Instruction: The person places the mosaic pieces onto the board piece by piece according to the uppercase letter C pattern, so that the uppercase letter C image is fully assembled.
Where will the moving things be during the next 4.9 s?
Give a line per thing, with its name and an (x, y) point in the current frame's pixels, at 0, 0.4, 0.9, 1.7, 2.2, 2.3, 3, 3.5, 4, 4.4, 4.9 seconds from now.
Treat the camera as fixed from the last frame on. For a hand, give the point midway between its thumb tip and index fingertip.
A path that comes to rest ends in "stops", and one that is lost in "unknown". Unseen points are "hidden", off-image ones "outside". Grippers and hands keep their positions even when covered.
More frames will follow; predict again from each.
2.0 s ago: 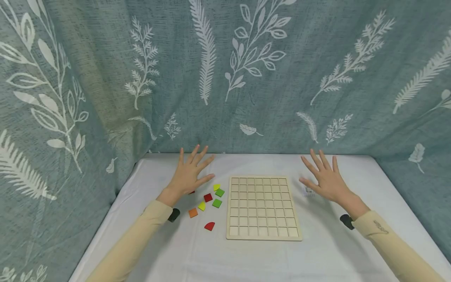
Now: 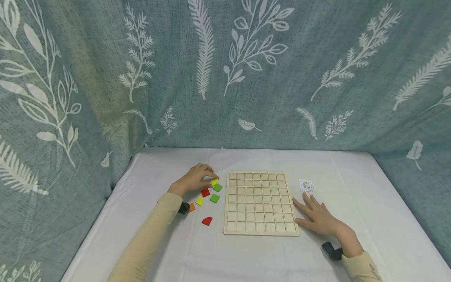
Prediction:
yellow quarter-circle tile: (214, 182) (213, 182) (212, 179) (225, 177) (233, 179) (234, 179) (243, 180) (246, 181) stops
left hand: (207, 181) (206, 181) (205, 179) (217, 177) (224, 179) (225, 179) (233, 180) (236, 181) stops

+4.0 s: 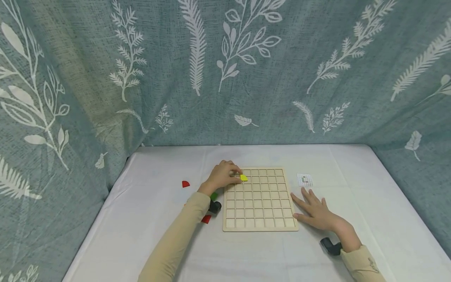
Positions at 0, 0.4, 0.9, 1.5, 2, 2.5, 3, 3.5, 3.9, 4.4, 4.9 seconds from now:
left hand: (234, 177) (233, 178) (234, 179) (236, 180) (237, 180) (236, 179) (233, 179) (224, 178) (216, 179) (204, 185) (197, 189)

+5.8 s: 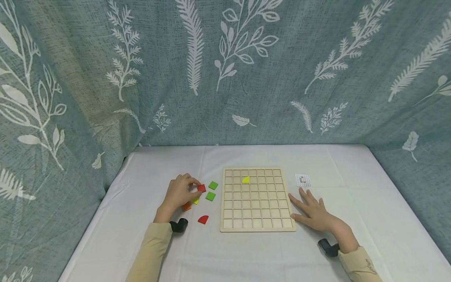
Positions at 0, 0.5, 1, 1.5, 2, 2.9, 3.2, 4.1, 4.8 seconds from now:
red square tile: (202, 188) (206, 186) (215, 186) (225, 185) (234, 184) (248, 181) (253, 179) stops
left hand: (193, 188) (198, 185) (207, 186) (217, 185) (225, 184) (239, 180) (243, 179) stops

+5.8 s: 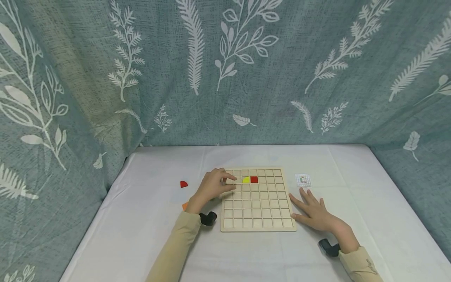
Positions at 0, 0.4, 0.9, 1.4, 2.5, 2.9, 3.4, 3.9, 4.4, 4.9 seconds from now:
yellow quarter-circle tile: (195, 199) (195, 199) (195, 199) (195, 199) (198, 198) (199, 196) (207, 190) (216, 188) (225, 185) (231, 184)
left hand: (227, 182) (218, 184) (207, 186) (194, 189) (188, 197) (190, 195) (196, 189) (206, 187) (215, 184) (221, 183)

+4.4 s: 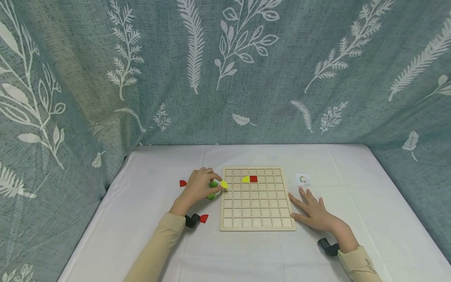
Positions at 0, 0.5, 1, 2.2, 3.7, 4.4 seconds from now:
yellow quarter-circle tile: (224, 185) (230, 183) (238, 180) (257, 179) (261, 178) (262, 179)
left hand: (214, 184) (220, 183) (227, 180) (246, 178) (250, 178) (251, 178)

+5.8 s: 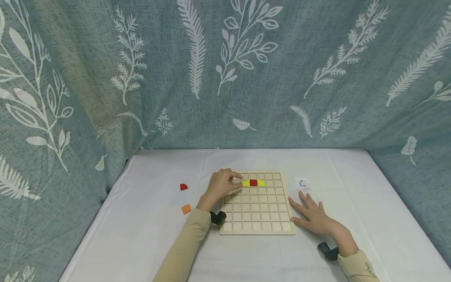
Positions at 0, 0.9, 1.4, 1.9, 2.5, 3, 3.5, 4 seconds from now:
green square tile: (213, 188) (213, 188) (213, 188) (214, 188) (218, 187) (224, 187) (233, 187) (240, 188)
left hand: (234, 180) (212, 184) (205, 186) (204, 187) (209, 186) (215, 186) (223, 187) (230, 187)

